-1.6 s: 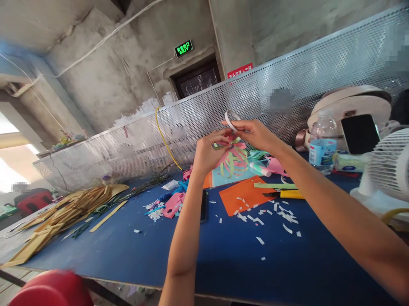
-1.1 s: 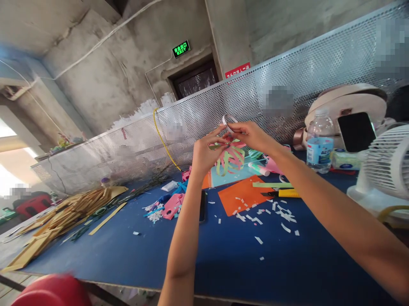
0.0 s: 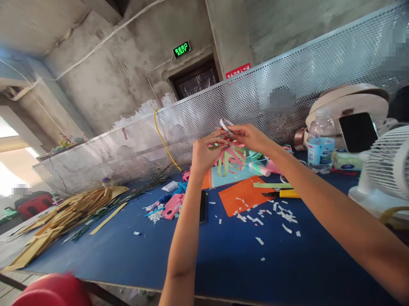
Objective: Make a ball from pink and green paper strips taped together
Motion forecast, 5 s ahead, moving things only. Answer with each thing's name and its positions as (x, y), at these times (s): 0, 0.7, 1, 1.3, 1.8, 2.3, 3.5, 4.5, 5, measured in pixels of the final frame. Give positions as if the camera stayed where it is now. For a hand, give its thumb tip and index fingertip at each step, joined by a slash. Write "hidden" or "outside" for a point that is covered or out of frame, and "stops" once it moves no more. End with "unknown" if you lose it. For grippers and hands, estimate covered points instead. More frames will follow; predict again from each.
white tape roll: (228, 127) (228, 125) (228, 123) (234, 121) (238, 133) (237, 135) (229, 132) (229, 133) (227, 135)
left hand: (227, 145)/(230, 145) (228, 146)/(232, 145) (228, 144)/(233, 142) (227, 145)/(230, 144) (224, 147)/(227, 147) (224, 148)/(228, 147) (223, 144)/(224, 135) (223, 144)/(223, 142) (219, 143)/(223, 143)
right hand: (227, 137)/(218, 134) (227, 135)/(218, 132) (228, 131)/(218, 128) (238, 124)/(229, 127) (243, 126)/(252, 132) (242, 130)/(251, 133) (227, 139)/(227, 136) (226, 140)/(226, 142) (226, 142)/(222, 143)

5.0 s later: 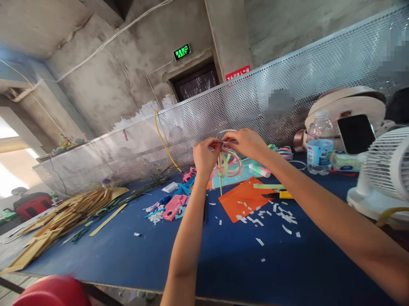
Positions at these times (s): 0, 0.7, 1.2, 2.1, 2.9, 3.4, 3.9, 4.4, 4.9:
white tape roll: (228, 137) (227, 140) (226, 136) (256, 195) stops
right hand: (226, 143)/(223, 144) (226, 144)/(218, 144) (232, 138)/(224, 137) (233, 132)/(234, 132) (224, 146)/(222, 133) (223, 145)/(220, 134) (228, 138)/(226, 141) (228, 145)/(225, 149) (229, 143)/(225, 148)

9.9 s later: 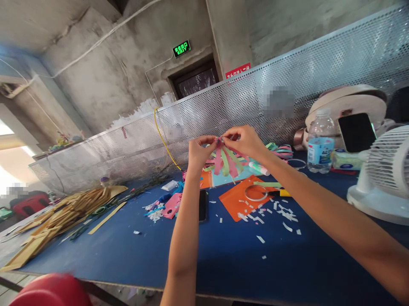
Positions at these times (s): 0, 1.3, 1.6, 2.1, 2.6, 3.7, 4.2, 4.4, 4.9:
right hand: (224, 140)/(221, 142) (225, 139)/(223, 140) (224, 139)/(222, 140) (232, 131)/(229, 133) (235, 133)/(227, 136) (224, 143)/(223, 144) stops

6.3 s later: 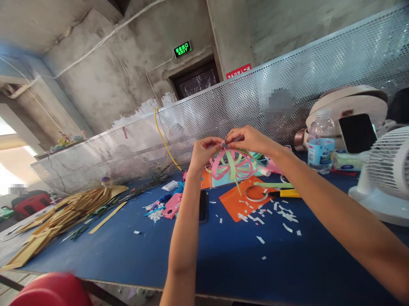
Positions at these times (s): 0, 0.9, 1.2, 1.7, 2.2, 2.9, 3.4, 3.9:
pink and green paper strip ball: (230, 163) (233, 165) (233, 164) (230, 165) (229, 163) (229, 162) (233, 138) (226, 132)
left hand: (226, 144)/(225, 143) (227, 146)/(228, 143) (228, 146)/(228, 144) (224, 143)/(221, 146) (224, 145)/(225, 139) (219, 139)/(222, 141) (208, 144)/(212, 147) (221, 151)/(223, 154)
right hand: (226, 146)/(226, 149) (227, 148)/(225, 148) (227, 148)/(224, 149) (229, 134)/(225, 142) (234, 144)/(225, 142) (225, 150)/(224, 153) (240, 130)/(241, 138) (242, 129)/(240, 125)

